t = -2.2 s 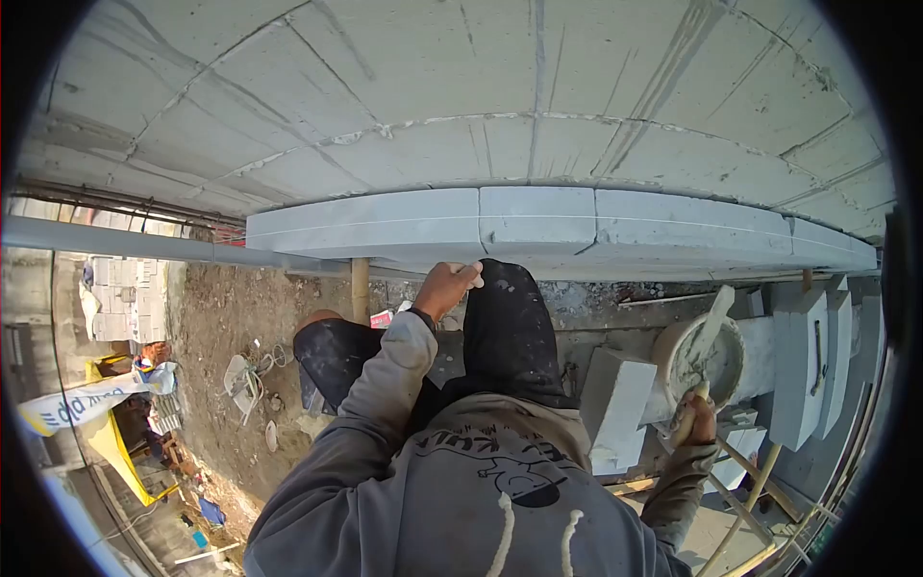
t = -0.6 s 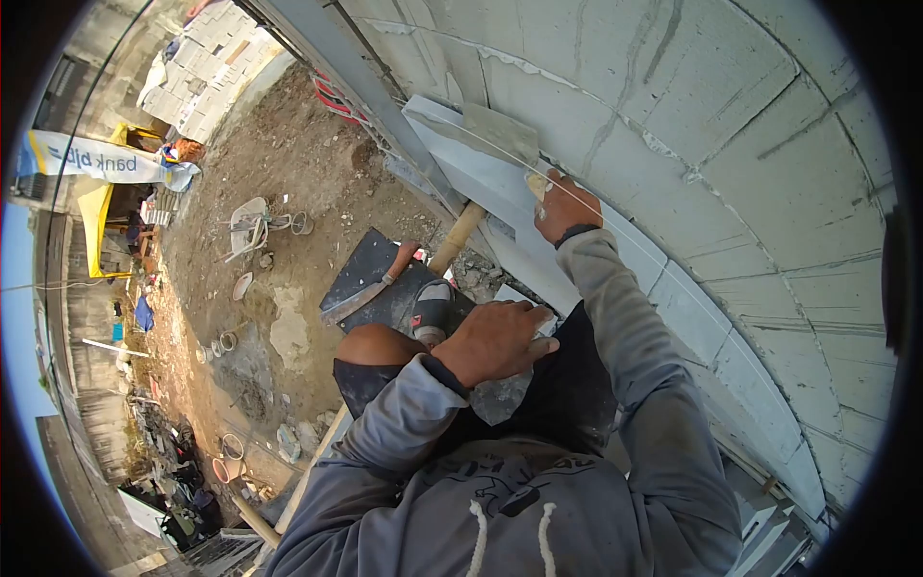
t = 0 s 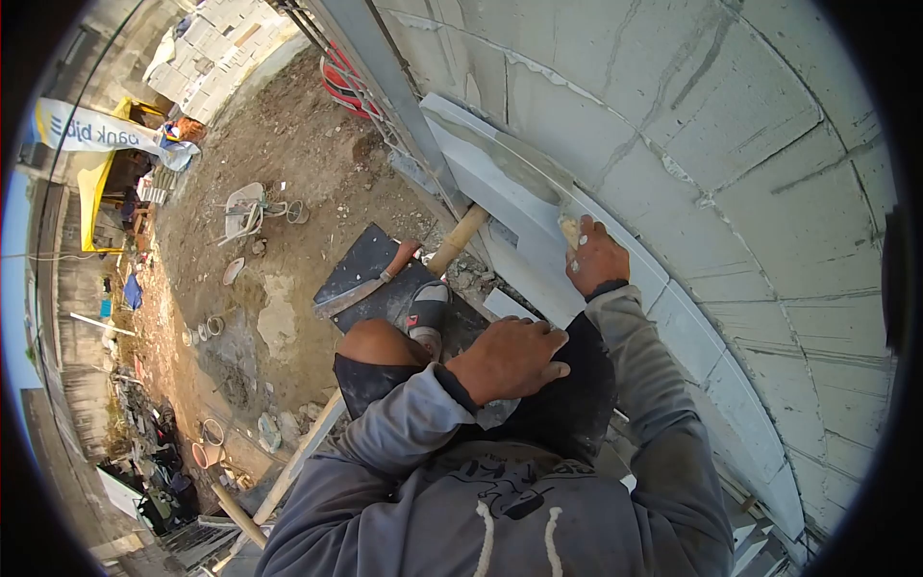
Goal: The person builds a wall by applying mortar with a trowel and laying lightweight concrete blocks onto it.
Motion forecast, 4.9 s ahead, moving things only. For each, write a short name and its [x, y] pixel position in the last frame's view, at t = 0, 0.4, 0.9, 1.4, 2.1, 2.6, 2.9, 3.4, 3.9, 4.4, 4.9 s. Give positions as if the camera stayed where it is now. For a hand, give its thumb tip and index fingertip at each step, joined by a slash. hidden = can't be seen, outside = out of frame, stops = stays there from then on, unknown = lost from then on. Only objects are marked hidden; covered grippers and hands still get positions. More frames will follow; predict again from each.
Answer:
mortar trowel with wooden handle: [539, 180] [451, 122] [566, 191] [628, 244] [655, 530] [645, 528] [645, 528] [645, 528] [645, 528] hidden hidden
cut light grey concrete block: [600, 498] [600, 498] [600, 498] [600, 498] [600, 498] [604, 491] [621, 510] [809, 480] [495, 20] [466, 51] [456, 74]
left hand: [561, 371]/[558, 337] [541, 357]/[531, 323] [563, 367]/[558, 332] [589, 387]/[565, 367] [596, 358]/[578, 340] [602, 364]/[591, 351] [600, 361]/[586, 348] [519, 279]/[511, 271] [349, 148]/[366, 148] [400, 72]/[425, 91] [400, 86]/[412, 102]
right hand: [572, 250]/[585, 223] [482, 170]/[491, 147] [586, 274]/[602, 249] [642, 330]/[661, 310] [637, 542]/[636, 546] [578, 497]/[623, 508] [598, 531]/[653, 514] unknown

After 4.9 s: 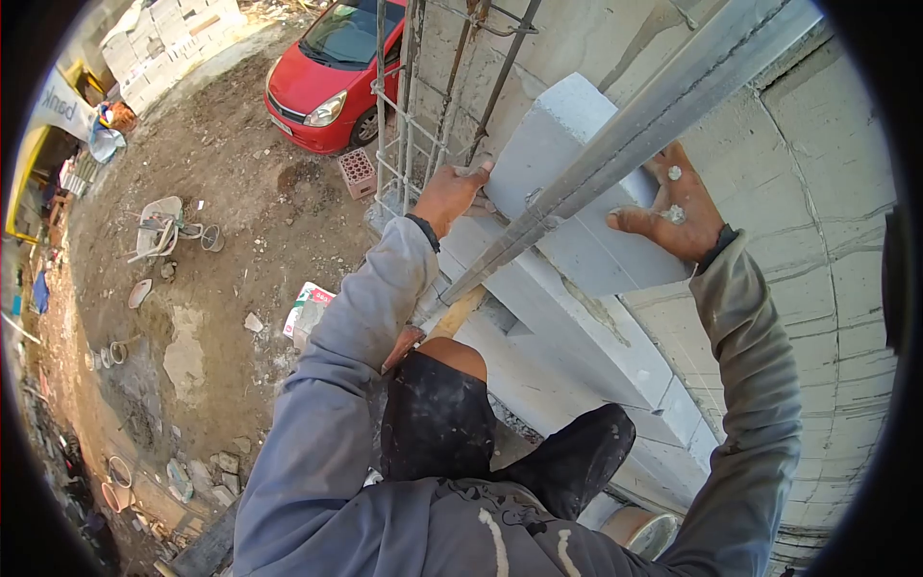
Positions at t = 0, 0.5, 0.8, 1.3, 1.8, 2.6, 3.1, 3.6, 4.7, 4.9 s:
cut light grey concrete block: [588, 188] [556, 200] [557, 201] [554, 203] [582, 208] [591, 227] [634, 230] stops
left hand: [489, 163]/[488, 184] [464, 183]/[451, 205] [471, 176]/[459, 197] [463, 187]/[454, 211] [462, 190]/[461, 204] [443, 191]/[436, 189] [517, 175]/[520, 189] [525, 176]/[532, 176] [509, 156]/[516, 160] [453, 151]/[454, 149]
right hand: [613, 221]/[638, 145] [581, 226]/[603, 160] [577, 223]/[604, 161] [574, 225]/[601, 165] [600, 350]/[613, 323] [578, 284]/[633, 258] [554, 259]/[552, 228] [551, 253]/[557, 218] [562, 284]/[584, 244] [597, 313]/[622, 289]

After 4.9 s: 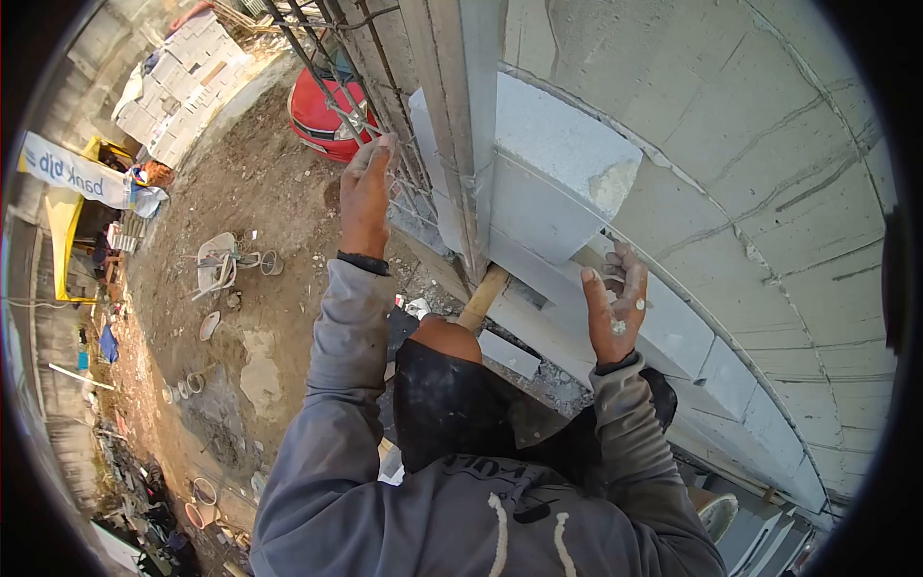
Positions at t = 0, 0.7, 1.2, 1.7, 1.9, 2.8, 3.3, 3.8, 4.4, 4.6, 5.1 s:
pincers with red and yellow handles: hidden hidden hidden hidden hidden hidden hidden [677, 497] [608, 505] [605, 499] [628, 504]
left hand: [384, 142]/[395, 139] [412, 104]/[431, 102] [403, 110]/[425, 103] [403, 111]/[423, 105] [404, 110]/[423, 103] [387, 106]/[414, 113] [432, 104]/[434, 99] [370, 92]/[379, 84] [410, 97]/[405, 89] [389, 99]/[394, 91] [419, 105]/[415, 98]
right hand: [585, 277]/[616, 244] [549, 243]/[612, 191] [547, 245]/[616, 192] [547, 250]/[610, 191] [546, 250]/[608, 195] [552, 250]/[596, 200] [549, 250]/[593, 201] [587, 304]/[645, 267] [613, 502]/[622, 509] [592, 502]/[608, 507] [628, 472]/[630, 475]

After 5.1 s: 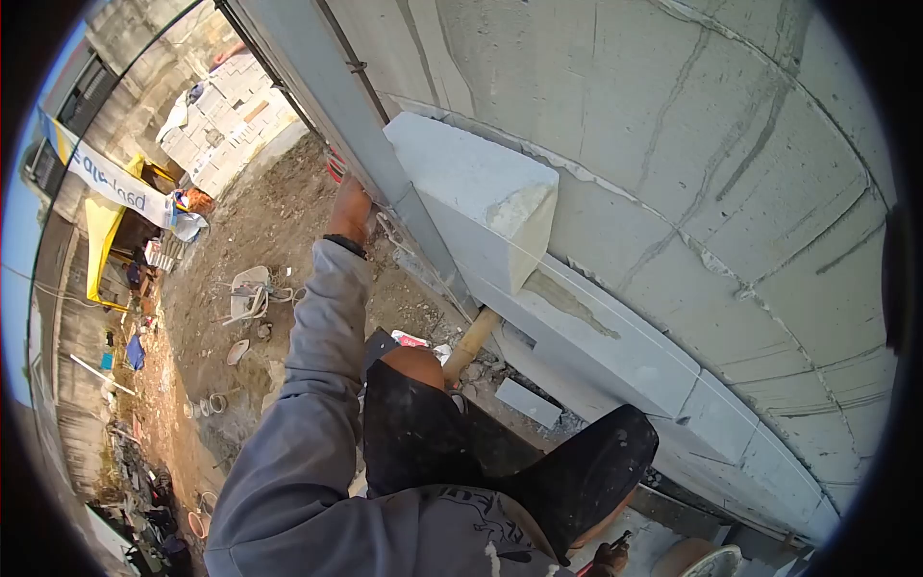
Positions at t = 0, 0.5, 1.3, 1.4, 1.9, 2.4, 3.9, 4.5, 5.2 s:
pincers with red and yellow handles: [611, 552] [626, 496] [345, 145] [327, 132] [392, 164] [420, 149] [501, 356] [531, 408] [550, 382]
left hand: [376, 154]/[381, 147] [383, 179]/[387, 159] [386, 168]/[391, 152] [383, 165]/[391, 153] [379, 153]/[392, 150] [376, 154]/[390, 153] [376, 153]/[386, 145] [350, 191]/[353, 178] [354, 155]/[379, 145]
right hand: [615, 519]/[619, 522] [631, 496]/[636, 485] [546, 203]/[574, 178] [525, 179]/[550, 155] [535, 191]/[545, 153] [551, 180]/[567, 141] [541, 413]/[556, 385] [541, 447]/[552, 436] [544, 408]/[551, 409]

